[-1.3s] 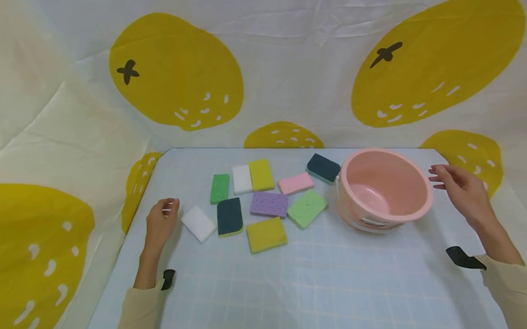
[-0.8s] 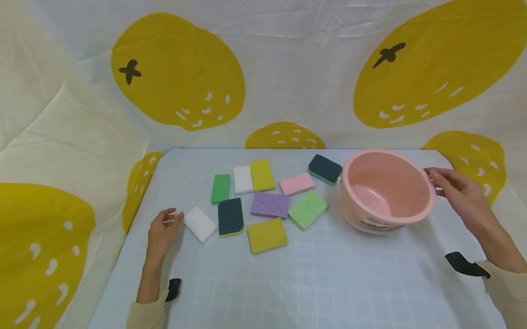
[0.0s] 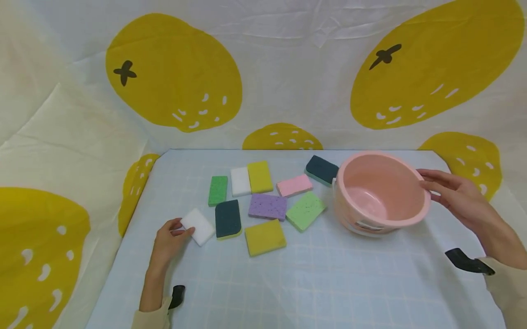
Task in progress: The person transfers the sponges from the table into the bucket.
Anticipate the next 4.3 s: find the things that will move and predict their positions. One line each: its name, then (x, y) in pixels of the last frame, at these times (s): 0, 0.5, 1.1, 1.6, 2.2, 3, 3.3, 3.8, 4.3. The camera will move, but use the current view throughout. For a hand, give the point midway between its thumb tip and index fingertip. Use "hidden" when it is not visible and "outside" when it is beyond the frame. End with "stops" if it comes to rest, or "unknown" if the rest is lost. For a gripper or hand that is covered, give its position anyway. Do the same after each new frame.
white sponge: (198, 227) (198, 227) (199, 214) (212, 199) (243, 183) (291, 174) (311, 172) (337, 170) (363, 174)
left hand: (182, 227) (182, 223) (180, 205) (195, 190) (227, 172) (278, 160) (299, 157) (329, 153) (357, 155)

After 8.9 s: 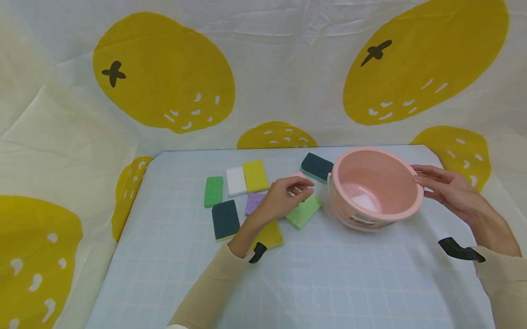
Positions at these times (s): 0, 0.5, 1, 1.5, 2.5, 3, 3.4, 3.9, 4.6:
large yellow sponge: (267, 236) (267, 236) (267, 236) (267, 236) (272, 239) (282, 232) (293, 215) (314, 192) (350, 168)
left hand: (314, 191) (286, 203) (269, 215) (264, 223) (269, 229) (276, 220) (284, 202) (303, 180) (337, 157)

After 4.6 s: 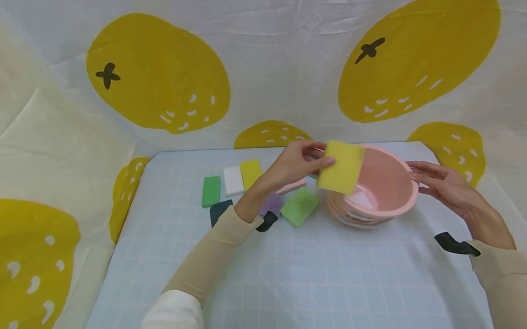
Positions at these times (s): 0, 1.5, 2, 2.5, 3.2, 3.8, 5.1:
large yellow sponge: (341, 167) (375, 190) hidden hidden (362, 195) stops
left hand: (331, 156) (377, 184) unknown

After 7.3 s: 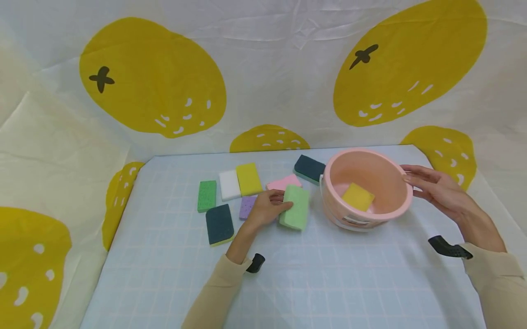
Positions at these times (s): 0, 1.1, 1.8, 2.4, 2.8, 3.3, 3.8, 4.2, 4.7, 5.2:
light green sponge: (295, 207) (306, 181) (340, 166) (367, 171) (372, 187) (371, 192) (367, 194) (364, 195) (358, 194) (358, 194)
left hand: (288, 199) (295, 175) (329, 156) (361, 162) (370, 178) (369, 188) (364, 191) (368, 189) (368, 179) (349, 174)

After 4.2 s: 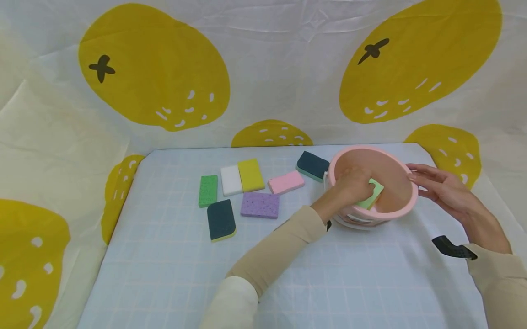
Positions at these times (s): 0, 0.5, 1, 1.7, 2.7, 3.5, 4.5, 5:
purple sponge: (260, 205) (260, 205) (260, 205) (260, 205) (260, 205) (263, 209) (270, 210) (290, 196)
left hand: (374, 188) (375, 177) (356, 172) (314, 177) (269, 190) (264, 200) (265, 199) (275, 182)

